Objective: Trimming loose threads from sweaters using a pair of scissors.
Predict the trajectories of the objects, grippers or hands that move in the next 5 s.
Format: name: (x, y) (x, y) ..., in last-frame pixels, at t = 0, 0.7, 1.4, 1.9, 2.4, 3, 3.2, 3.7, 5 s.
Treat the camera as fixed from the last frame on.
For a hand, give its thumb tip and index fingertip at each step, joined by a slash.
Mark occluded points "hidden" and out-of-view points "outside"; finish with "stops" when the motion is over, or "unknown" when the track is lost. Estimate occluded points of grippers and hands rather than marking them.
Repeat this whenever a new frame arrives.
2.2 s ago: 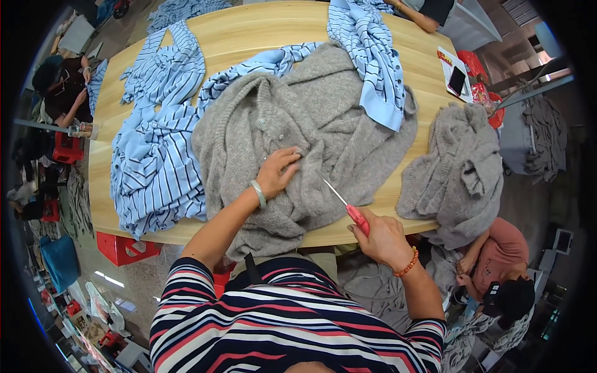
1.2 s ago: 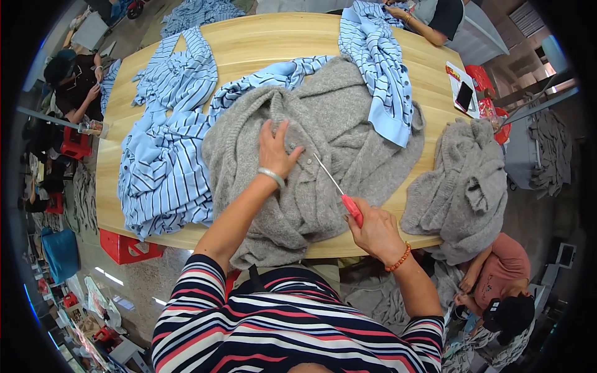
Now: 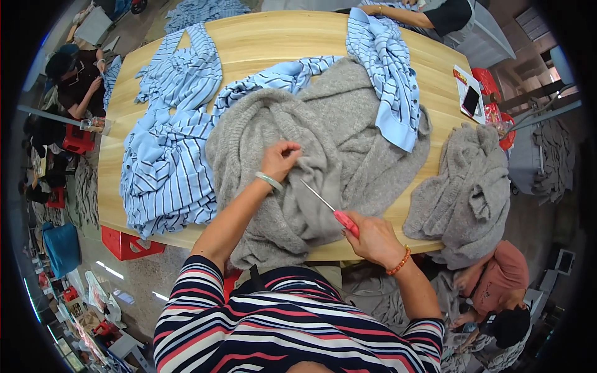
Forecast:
red-handled tool with long metal tip: (339, 215) (458, 221) (522, 220) (418, 205) (386, 204) (373, 201) (380, 202) (367, 206) (357, 191)
grey knit cardigan: (273, 173) (335, 221) (501, 206) (476, 197) stops
grey knit cardigan: (359, 131) (359, 131) (359, 131) (328, 157) (320, 151) (324, 143) (332, 144) (326, 146) (319, 147)
left hand: (298, 152)/(298, 148) (308, 312)/(338, 274) (478, 174)/(483, 148) (282, 235)/(293, 218) (234, 181)/(229, 164) (317, 142)/(313, 124) (306, 160)/(307, 147) (321, 177)/(328, 165) (297, 195)/(305, 178)
right hand: (345, 234)/(345, 220) (323, 258)/(323, 236) (514, 221)/(522, 217) (415, 219)/(423, 198) (382, 222)/(388, 198) (372, 218)/(377, 194) (377, 220)/(383, 195) (369, 222)/(371, 199) (351, 212)/(354, 193)

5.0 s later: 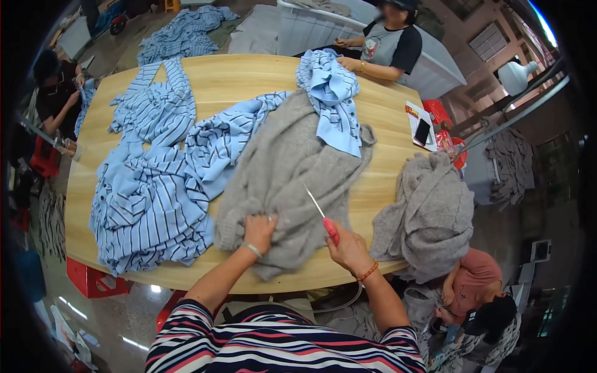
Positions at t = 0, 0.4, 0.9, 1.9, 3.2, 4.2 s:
red-handled tool with long metal tip: (327, 223) (269, 228) (340, 218) (346, 211) (356, 182) (316, 265)
grey knit cardigan: (289, 186) (303, 222) (316, 233) (302, 237) (319, 221) (306, 223)
light blue striped cardigan: (331, 98) (331, 98) (331, 98) (237, 89) (164, 168) (164, 168)
left hand: (268, 233)/(276, 216) (265, 299)/(278, 299) (301, 223)/(293, 187) (215, 91)/(227, 65) (260, 240)/(272, 213) (283, 224)/(282, 216)
right hand: (324, 242)/(325, 225) (281, 237)/(277, 219) (336, 229)/(338, 215) (341, 222)/(342, 209) (348, 190)/(351, 189) (316, 279)/(317, 262)

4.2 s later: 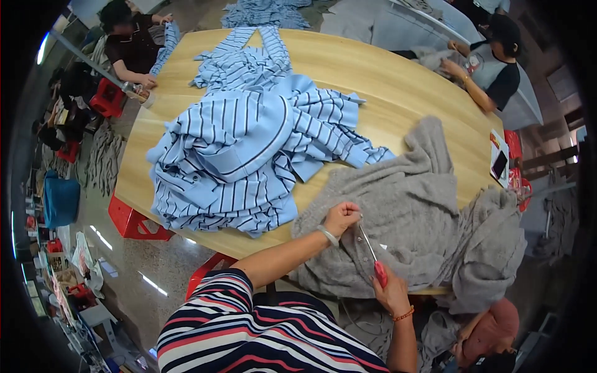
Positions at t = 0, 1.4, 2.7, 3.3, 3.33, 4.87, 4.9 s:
red-handled tool with long metal tip: (378, 266) (377, 286) (374, 261) (478, 249) (475, 246) (490, 180) (491, 172)
grey knit cardigan: (387, 224) (382, 224) (447, 180) (395, 203) (382, 194) (373, 185) (373, 184)
left hand: (356, 216)/(356, 208) (332, 216)/(331, 213) (417, 121)/(438, 122) (215, 213)/(242, 169) (214, 200)/(230, 167) (325, 218)/(331, 205) (325, 217)/(329, 205)
right hand: (373, 279)/(379, 262) (378, 299)/(381, 287) (384, 271)/(379, 256) (470, 257)/(485, 235) (469, 255)/(484, 232) (485, 191)/(487, 170) (484, 182)/(486, 162)

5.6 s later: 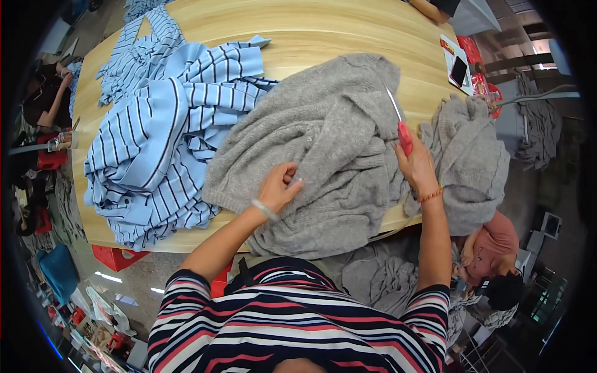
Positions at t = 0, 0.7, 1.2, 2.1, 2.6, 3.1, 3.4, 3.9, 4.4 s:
red-handled tool with long metal tip: (403, 130) (338, 224) (333, 225) (323, 248) (325, 237) (354, 213) (354, 221) (322, 245) (335, 230)
grey knit cardigan: (308, 140) (319, 152) (318, 159) (297, 164) (297, 170) (310, 158) (310, 161) (297, 177) (311, 164)
left hand: (298, 185)/(294, 172) (295, 184)/(292, 184) (296, 184)/(295, 182) (272, 207)/(269, 207) (272, 197)/(269, 190) (317, 138)/(314, 137) (286, 188)/(284, 177) (268, 211)/(265, 200) (233, 186)/(228, 177)
right hand: (395, 147)/(402, 128) (342, 239)/(343, 221) (339, 239)/(339, 221) (333, 258)/(330, 243) (333, 250)/(330, 233) (359, 228)/(360, 210) (356, 236)/(355, 220) (335, 255)/(330, 242) (343, 241)/(339, 226)

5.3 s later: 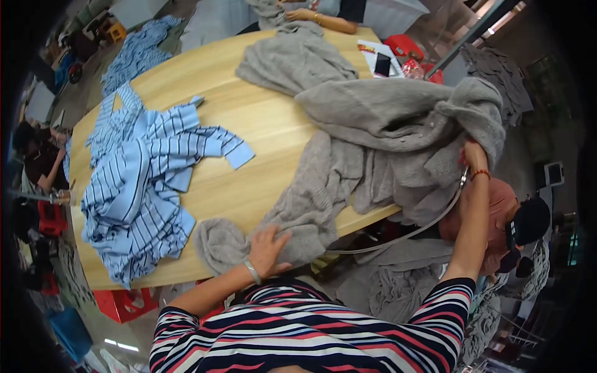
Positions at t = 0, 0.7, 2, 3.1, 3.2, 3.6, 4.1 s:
red-handled tool with long metal tip: (465, 157) (302, 198) (365, 154) (279, 221) (276, 223) (267, 222) (257, 220)
grey knit cardigan: (410, 117) (398, 164) stops
grey knit cardigan: (298, 210) (252, 221) (256, 211) (241, 189) (235, 191) (224, 190) (240, 192)
left hand: (285, 264)/(287, 234) (228, 218)/(204, 199) (188, 233)/(185, 220) (232, 211)/(227, 197) (215, 207)/(207, 194) (214, 237)/(201, 226) (227, 200)/(215, 185)
right hand: (458, 136)/(460, 143) (297, 216)/(299, 195) (361, 165)/(360, 149) (285, 230)/(279, 219) (283, 231)/(277, 221) (276, 230)/(268, 220) (264, 228)/(260, 217)

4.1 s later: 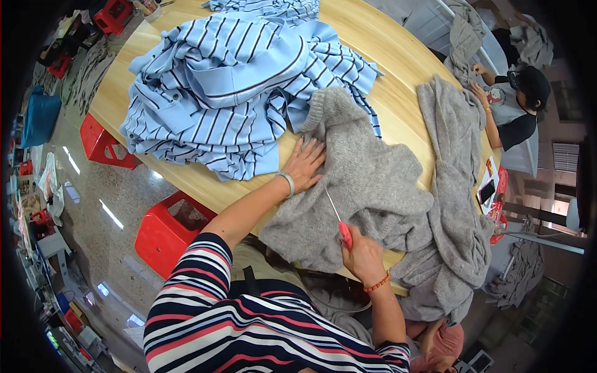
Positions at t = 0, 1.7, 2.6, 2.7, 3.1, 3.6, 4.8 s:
red-handled tool with long metal tip: (343, 228) (338, 223) (330, 215) (337, 219) (337, 238) (334, 242) (375, 161)
grey knit cardigan: (345, 186) (343, 180) (348, 188) (347, 189) (350, 191) (347, 191) (351, 200)
left hand: (320, 175)/(324, 152) (298, 142)/(297, 137) (290, 167)/(290, 155) (298, 178)/(293, 165) (310, 189)/(314, 193) (292, 191)/(288, 188) (326, 119)/(326, 113)
right hand: (344, 241)/(348, 228) (338, 237)/(341, 222) (333, 230)/(336, 219) (337, 233)/(340, 221) (339, 254)/(342, 240) (336, 260)/(338, 247) (372, 173)/(377, 171)

